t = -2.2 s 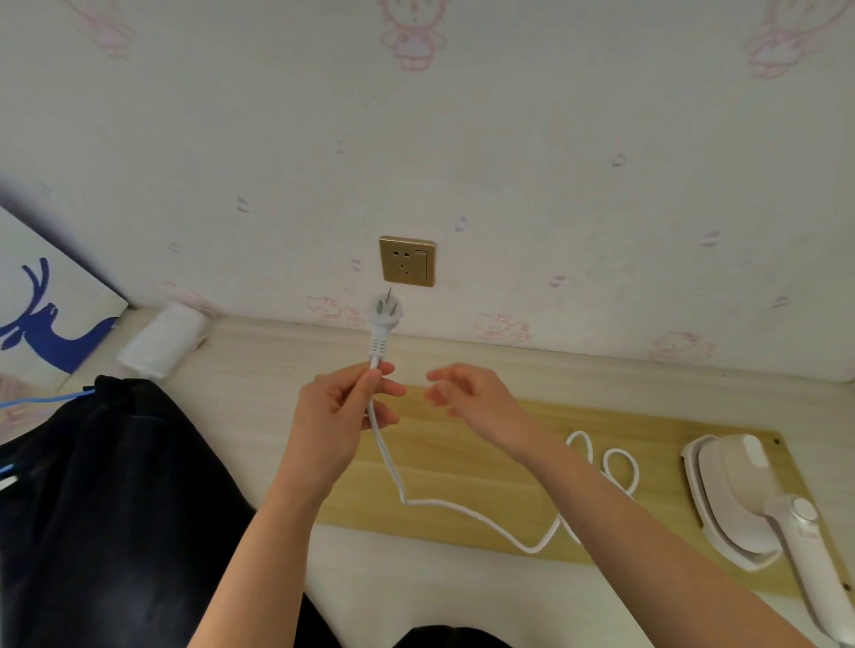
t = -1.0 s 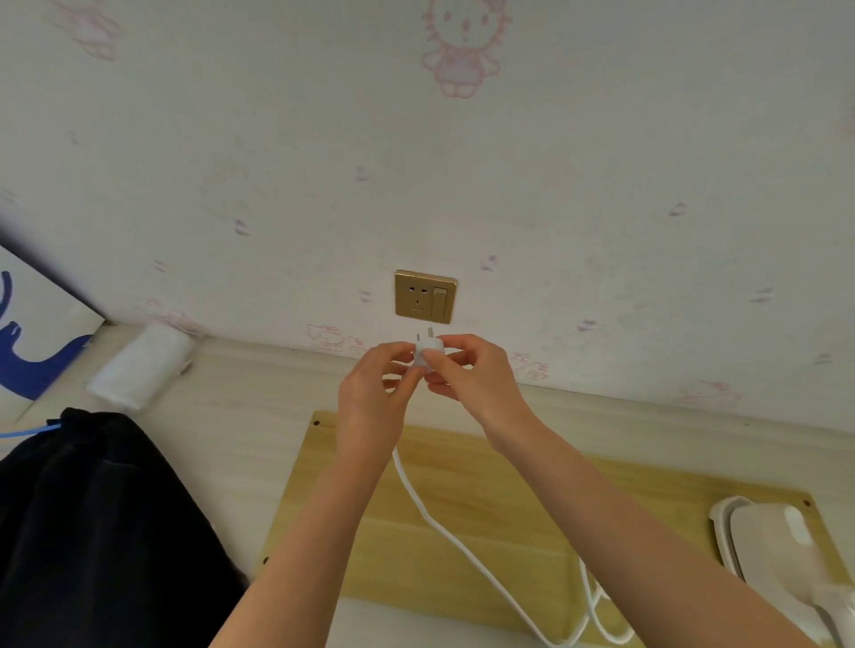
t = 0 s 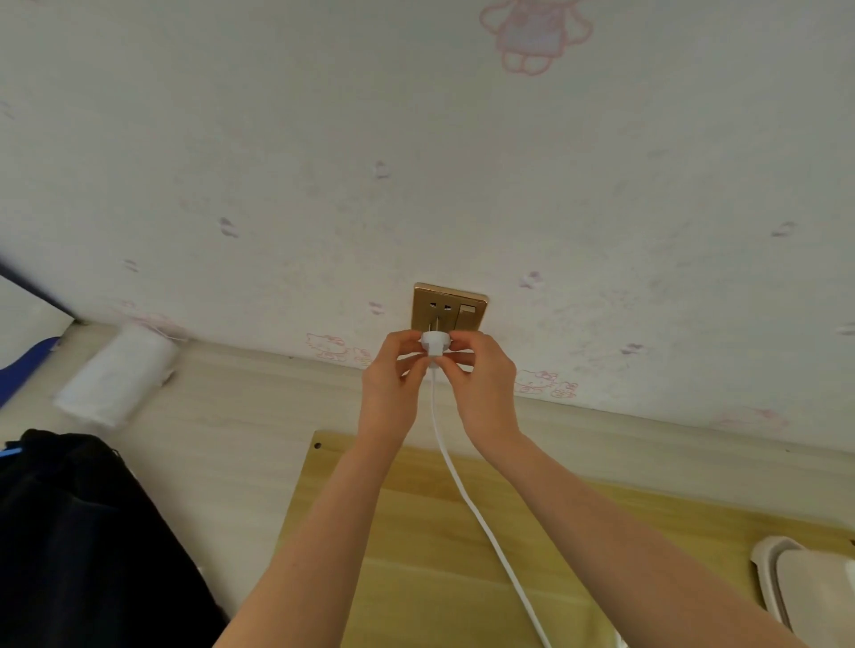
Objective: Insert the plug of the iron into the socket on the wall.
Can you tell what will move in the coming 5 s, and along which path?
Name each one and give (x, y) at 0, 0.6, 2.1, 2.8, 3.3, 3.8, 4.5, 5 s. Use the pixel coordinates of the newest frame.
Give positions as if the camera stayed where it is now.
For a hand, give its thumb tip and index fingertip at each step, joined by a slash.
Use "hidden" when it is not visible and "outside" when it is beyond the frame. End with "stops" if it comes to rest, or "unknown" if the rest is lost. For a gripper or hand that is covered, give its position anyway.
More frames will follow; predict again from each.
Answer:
left hand: (424, 358)/(424, 336) (426, 346)/(430, 329) (416, 387)/(414, 374) outside outside outside unknown
right hand: (438, 354)/(443, 335) (446, 341)/(445, 336) (476, 398)/(488, 371) outside outside outside unknown

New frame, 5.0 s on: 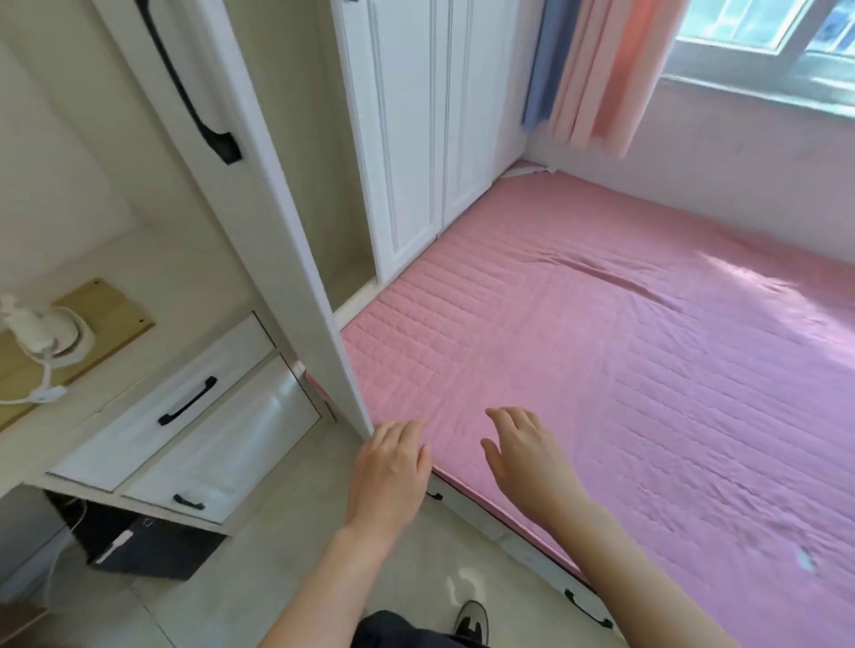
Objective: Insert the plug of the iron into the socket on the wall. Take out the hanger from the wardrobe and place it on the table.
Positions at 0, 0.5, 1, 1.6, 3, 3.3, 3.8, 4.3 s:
left hand: (426, 447)/(423, 432) (469, 371)/(462, 340) (442, 283)/(434, 259) (335, 168)/(320, 154) outside outside outside outside
right hand: (487, 440)/(490, 415) (510, 371)/(512, 346) (468, 285)/(469, 263) (379, 156)/(368, 136) outside outside outside outside

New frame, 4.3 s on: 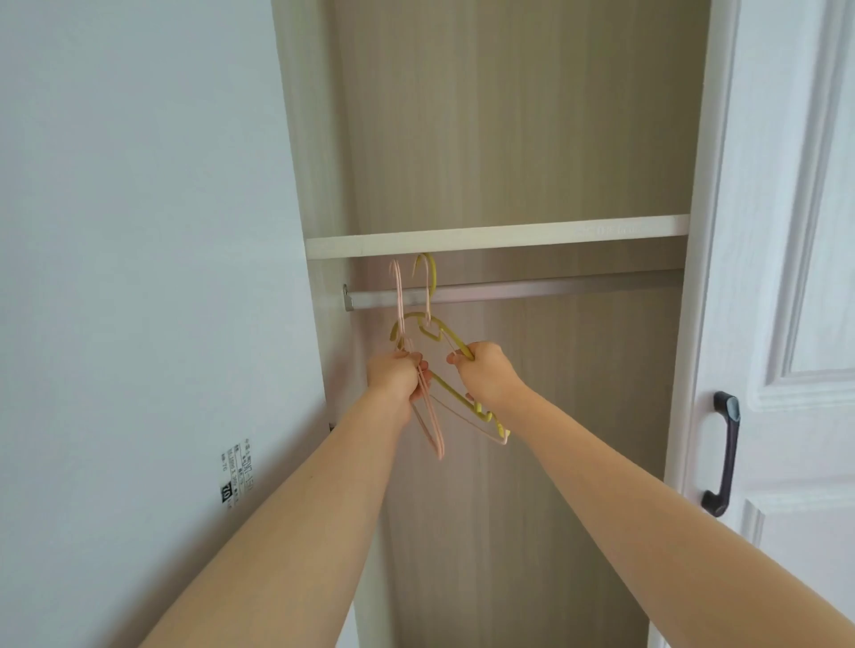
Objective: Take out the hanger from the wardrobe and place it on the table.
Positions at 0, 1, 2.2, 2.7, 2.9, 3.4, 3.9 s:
bunch of pink and yellow hangers: (438, 369) outside hidden hidden hidden hidden hidden
left hand: (416, 361)/(420, 358) outside outside unknown
right hand: (458, 355)/(451, 363) outside unknown

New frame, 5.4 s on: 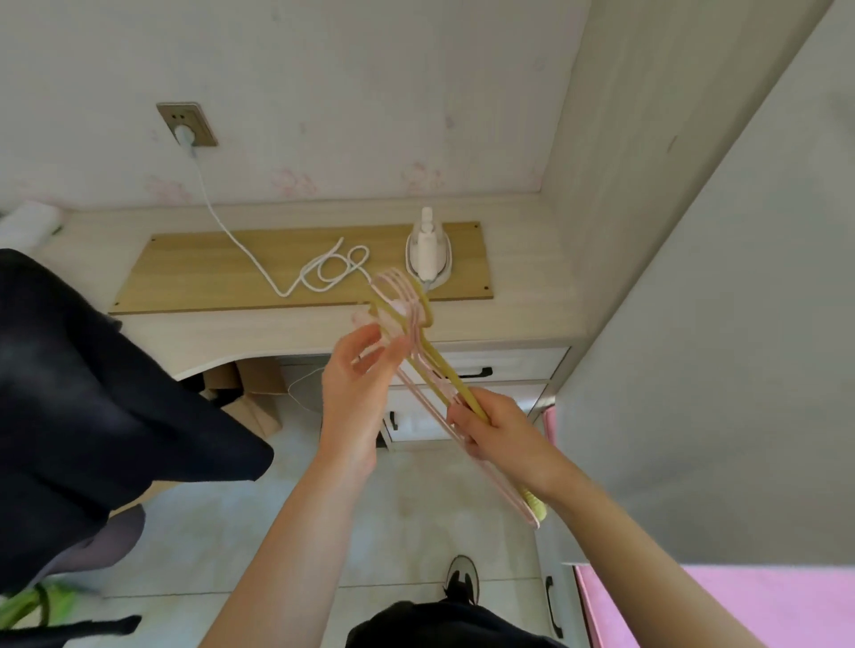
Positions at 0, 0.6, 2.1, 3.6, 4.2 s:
bunch of pink and yellow hangers: (434, 374) (495, 294) (525, 212) (537, 259) (535, 255)
left hand: (403, 338)/(387, 326) (474, 244)/(494, 244) (505, 156)/(509, 159) (486, 282)/(486, 269) (492, 274)/(494, 239)
right hand: (449, 406)/(455, 425) (497, 303)/(491, 322) (530, 234)/(520, 236) (525, 271)/(523, 277) (523, 286)/(526, 277)

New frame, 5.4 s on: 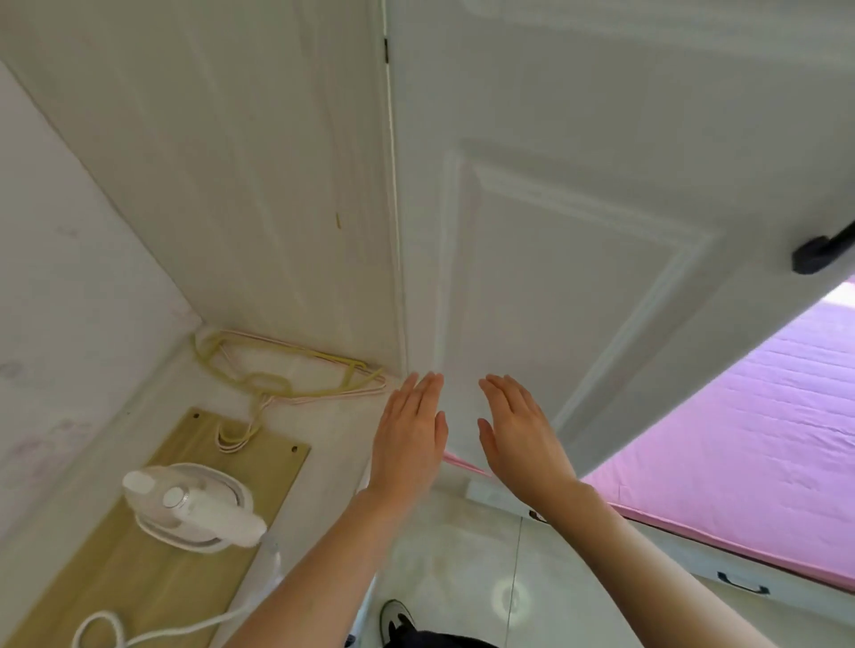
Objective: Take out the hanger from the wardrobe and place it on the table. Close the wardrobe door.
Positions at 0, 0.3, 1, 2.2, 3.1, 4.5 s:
white wardrobe door with black handle: (588, 174) (588, 174) (569, 137) (544, 106) (440, 90) (323, 72)
left hand: (437, 412)/(436, 380) (531, 425)/(525, 388) (667, 298)/(652, 232) (659, 211)/(681, 155) (571, 148)/(579, 103) (462, 138)/(468, 91)
right hand: (485, 426)/(488, 386) (583, 437)/(580, 397) (786, 341)/(791, 331) (737, 215)/(729, 214) (612, 126)/(608, 126) (471, 147)/(480, 91)

